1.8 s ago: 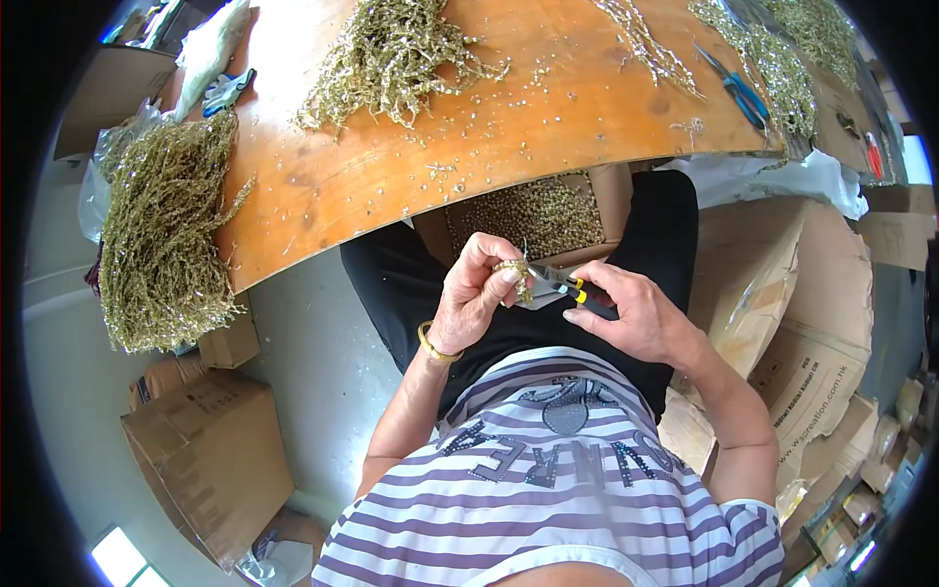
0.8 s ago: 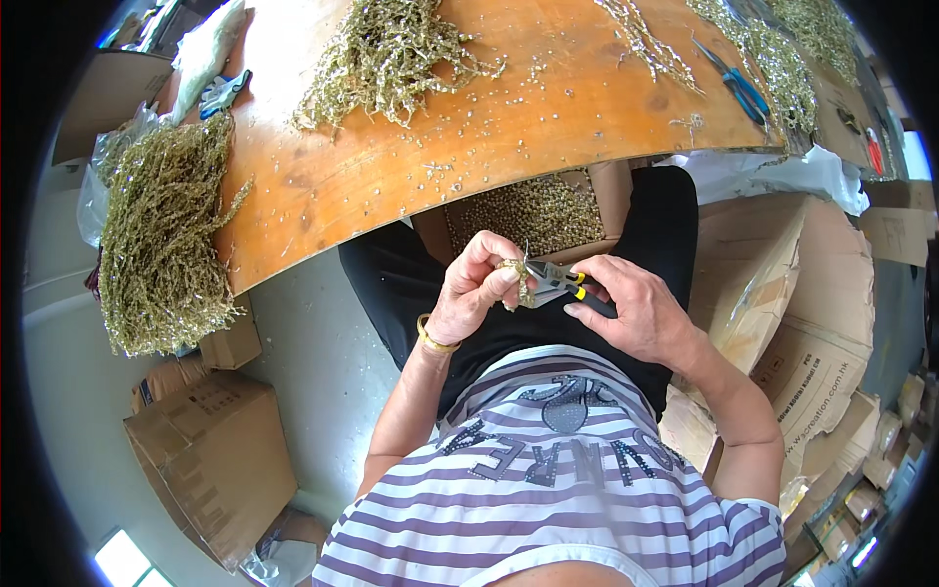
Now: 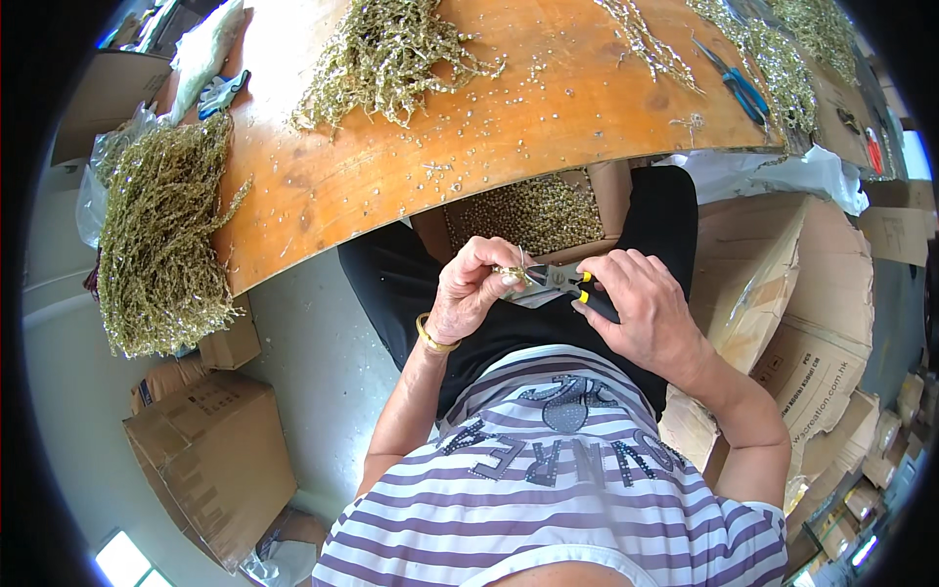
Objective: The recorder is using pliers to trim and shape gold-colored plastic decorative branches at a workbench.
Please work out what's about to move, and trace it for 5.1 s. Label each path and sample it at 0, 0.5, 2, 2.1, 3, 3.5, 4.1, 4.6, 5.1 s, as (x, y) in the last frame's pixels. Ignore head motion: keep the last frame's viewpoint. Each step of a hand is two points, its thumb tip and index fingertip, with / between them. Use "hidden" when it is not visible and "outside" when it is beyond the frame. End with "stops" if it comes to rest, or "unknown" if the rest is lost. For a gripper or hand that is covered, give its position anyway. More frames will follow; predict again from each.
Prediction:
black and yellow cutting pliers: (580, 286) (584, 279) (575, 281) (574, 279) (567, 269) (575, 270) (568, 271) (564, 270) (575, 269)
gold glitter branch: (515, 273) (520, 268) (539, 267) (537, 269) (517, 265) (521, 265) (514, 256) (508, 252) (519, 259)
left hand: (516, 278)/(511, 267) (517, 275)/(515, 264) (533, 259)/(534, 256) (530, 258)/(529, 253) (515, 245)/(521, 239) (510, 248)/(514, 241) (512, 254)/(509, 243) (510, 250)/(507, 241) (513, 247)/(516, 245)
right hand: (589, 305)/(592, 273) (598, 294)/(597, 267) (561, 287)/(576, 286) (560, 288)/(575, 289) (565, 282)/(573, 254) (564, 295)/(567, 275) (564, 289)/(577, 258) (566, 284)/(574, 257) (593, 281)/(591, 257)

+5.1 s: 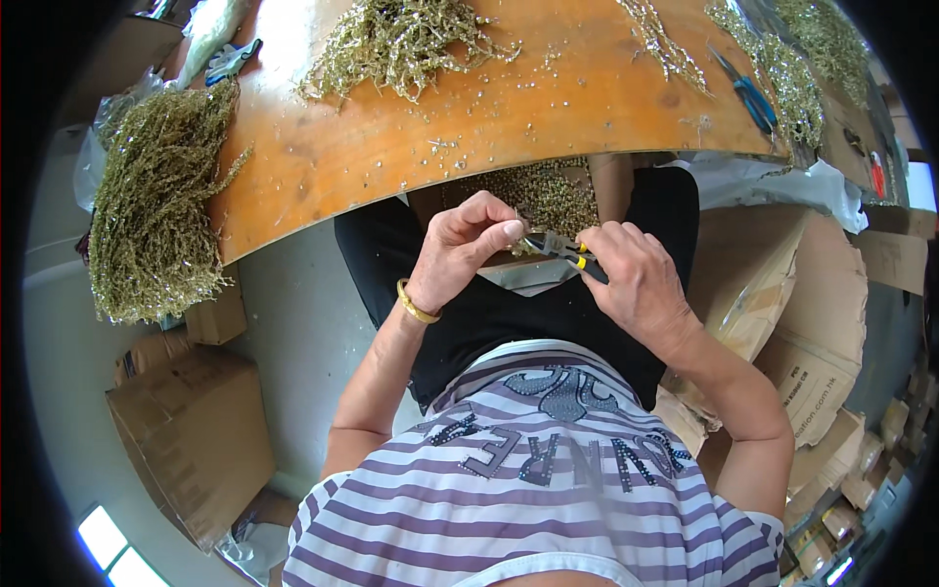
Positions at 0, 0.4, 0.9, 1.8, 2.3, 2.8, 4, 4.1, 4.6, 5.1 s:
black and yellow cutting pliers: (575, 255) (578, 251) (570, 245) (562, 237) (564, 241) (569, 229) (572, 201) (576, 199) (567, 209) (580, 204)
gold glitter branch: (519, 241) (520, 236) (518, 232) (511, 227) (547, 266) (530, 216) (539, 246) (543, 249) (535, 251) (534, 236)
left hand: (514, 228)/(517, 226) (508, 216)/(510, 217) (502, 214)/(506, 215) (498, 209)/(502, 209) (510, 222)/(530, 224) (536, 227)/(527, 219) (527, 231)/(527, 227) (523, 227)/(530, 226) (507, 214)/(525, 225) (521, 235)/(523, 230)
right hand: (592, 269)/(592, 245) (583, 267)/(593, 238) (573, 264)/(586, 236) (578, 252)/(575, 223) (571, 247)/(567, 218) (575, 240)/(575, 212) (552, 214)/(547, 209) (556, 210)/(547, 208) (546, 231)/(541, 221) (551, 221)/(549, 202)

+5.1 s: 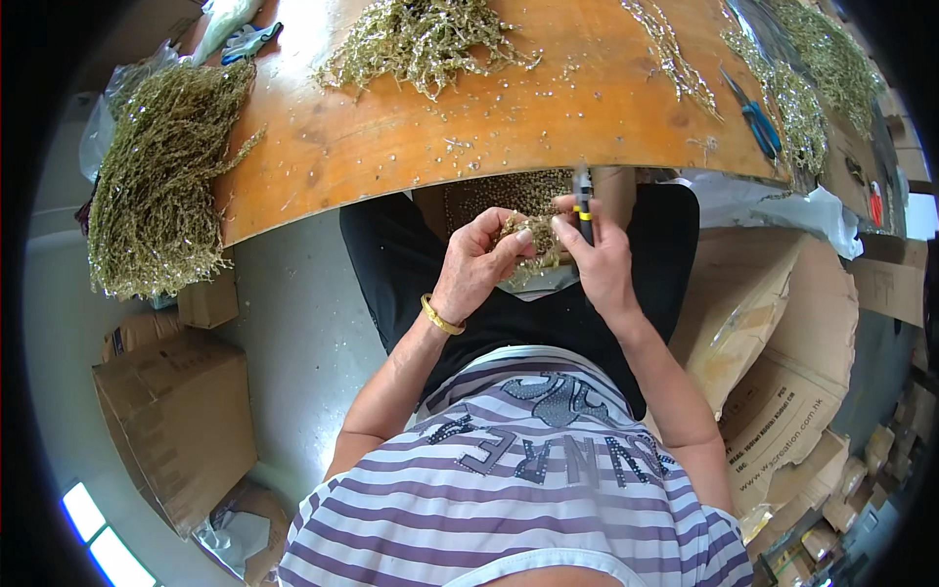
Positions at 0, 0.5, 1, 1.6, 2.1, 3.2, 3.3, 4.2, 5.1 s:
black and yellow cutting pliers: (585, 213) (578, 213) (567, 215) (566, 210) (555, 222) (566, 210) (565, 210) (559, 205) (575, 191)
gold glitter branch: (538, 241) (533, 235) (531, 240) (524, 232) (516, 230) (527, 232) (527, 232) (528, 228) (543, 221)
left hand: (526, 239)/(528, 234) (523, 229)/(529, 225) (517, 232)/(519, 203) (518, 224)/(518, 200) (507, 215)/(507, 197) (523, 233)/(522, 202) (524, 232)/(523, 200) (517, 226)/(519, 195) (523, 227)/(528, 219)
right hand: (556, 228)/(555, 209) (547, 228)/(554, 206) (543, 231)/(539, 213) (536, 229)/(538, 200) (522, 243)/(530, 202) (543, 225)/(542, 201) (541, 224)/(542, 200) (539, 223)/(541, 202) (564, 203)/(560, 178)

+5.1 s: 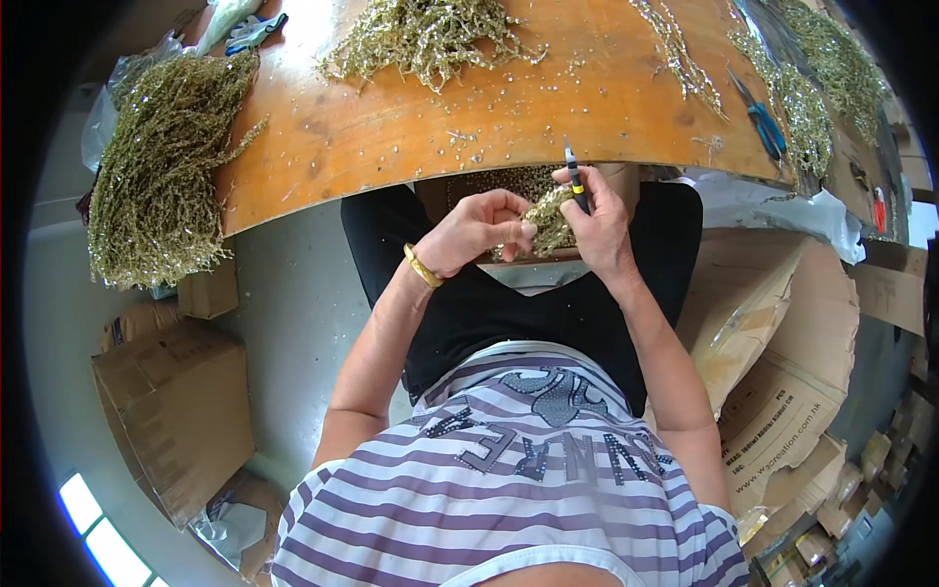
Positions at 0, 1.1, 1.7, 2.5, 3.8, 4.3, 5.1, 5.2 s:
black and yellow cutting pliers: (578, 188) (593, 197) (603, 254) (799, 90) (569, 270) (588, 266) (465, 25) (459, 22)
gold glitter branch: (546, 217) (527, 212) (534, 253) (638, 16) (626, 18) stops
gold glitter branch: hidden hidden hidden hidden (467, 12) outside (390, 34) outside
left hand: (525, 223)/(531, 215) (460, 205)/(473, 240) (461, 262)/(471, 251) (604, 17)/(598, 21) outside outside (370, 31)/(368, 14) outside
right hand: (567, 199)/(564, 175) (586, 186)/(570, 184) (593, 264)/(599, 268) (814, 72)/(799, 68) (559, 282)/(556, 270) (575, 279)/(571, 269) (455, 52)/(472, 21) (452, 52)/(469, 12)

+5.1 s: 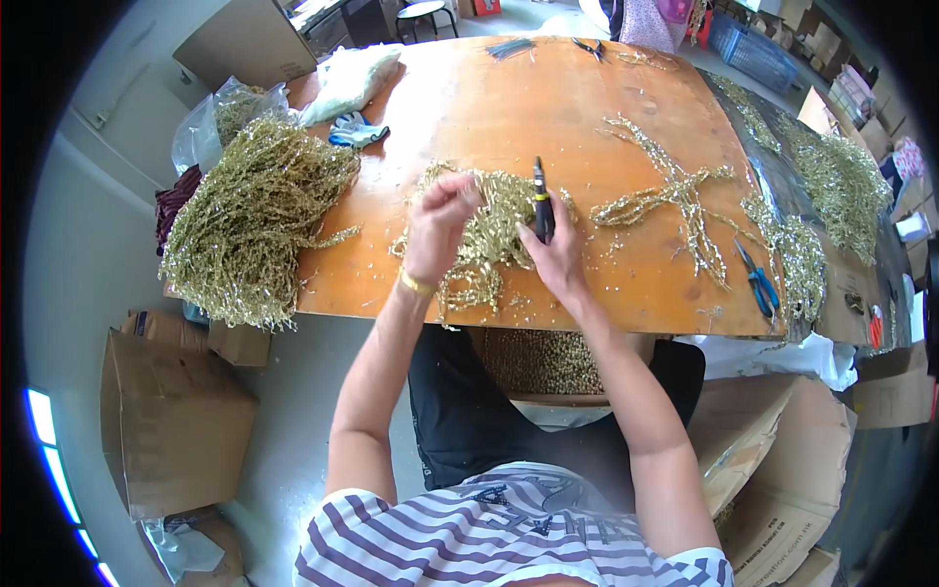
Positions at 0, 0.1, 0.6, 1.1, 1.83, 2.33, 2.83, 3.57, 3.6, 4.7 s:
black and yellow cutting pliers: (541, 201) (536, 194) (543, 164) (621, 353) (579, 367) (593, 370) (590, 365) (581, 373) (583, 370) (592, 388)
gold glitter branch: (489, 201) (486, 164) (515, 280) (540, 402) (550, 392) (561, 392) (555, 418) (559, 401) (560, 400) (565, 370)
left hand: (475, 194)/(476, 177) (466, 147)/(466, 130) (255, 22)/(252, 19) (548, 378)/(554, 337) (556, 405)/(565, 336) (532, 400)/(552, 380) (559, 403)/(560, 402) (549, 377)/(558, 378) (553, 381)/(561, 382) (557, 370)/(564, 368)
right hand: (530, 224)/(547, 197) (526, 220)/(545, 186) (517, 183)/(540, 158) (605, 368)/(606, 341) (562, 389)/(571, 358) (578, 382)/(601, 353) (573, 379)/(589, 352) (572, 377)/(592, 353) (572, 375)/(592, 352) (589, 411)/(599, 376)

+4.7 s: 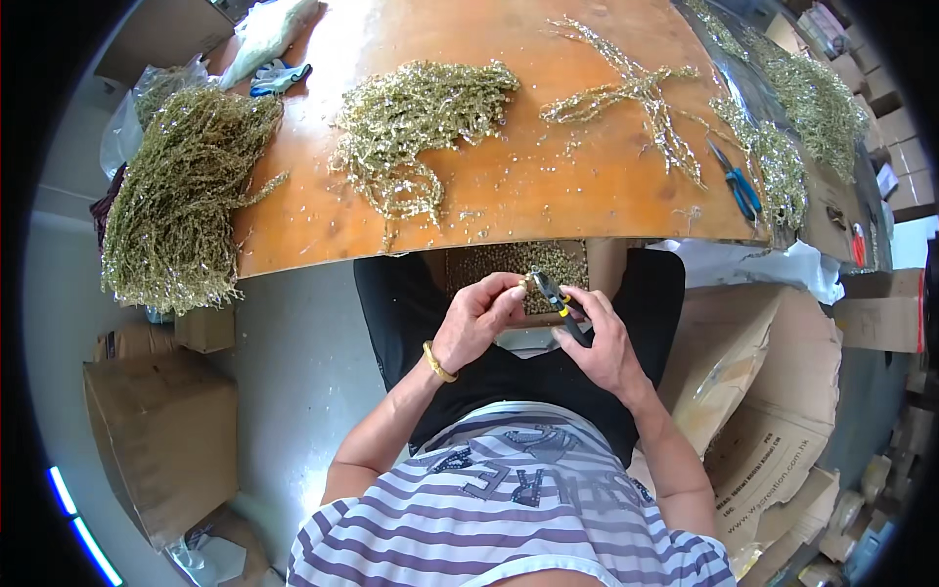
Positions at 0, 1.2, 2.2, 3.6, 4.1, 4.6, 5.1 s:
black and yellow cutting pliers: (562, 307) (525, 309) (521, 301) (521, 297) (528, 301) (545, 272) (543, 278)
gold glitter branch: (528, 291) (491, 303) (487, 303) (490, 301) (494, 295) (506, 290) (509, 299)
left hand: (518, 291)/(527, 288) (499, 276)/(499, 273) (498, 272)/(503, 269) (496, 278)/(497, 281) (488, 280)/(485, 278) (497, 285)/(490, 280) (498, 288)/(499, 286)
right hand: (562, 334)/(568, 292) (514, 307)/(511, 305) (516, 291)/(510, 311) (509, 300)/(513, 309) (511, 298)/(522, 305) (526, 272)/(529, 270) (520, 290)/(524, 273)

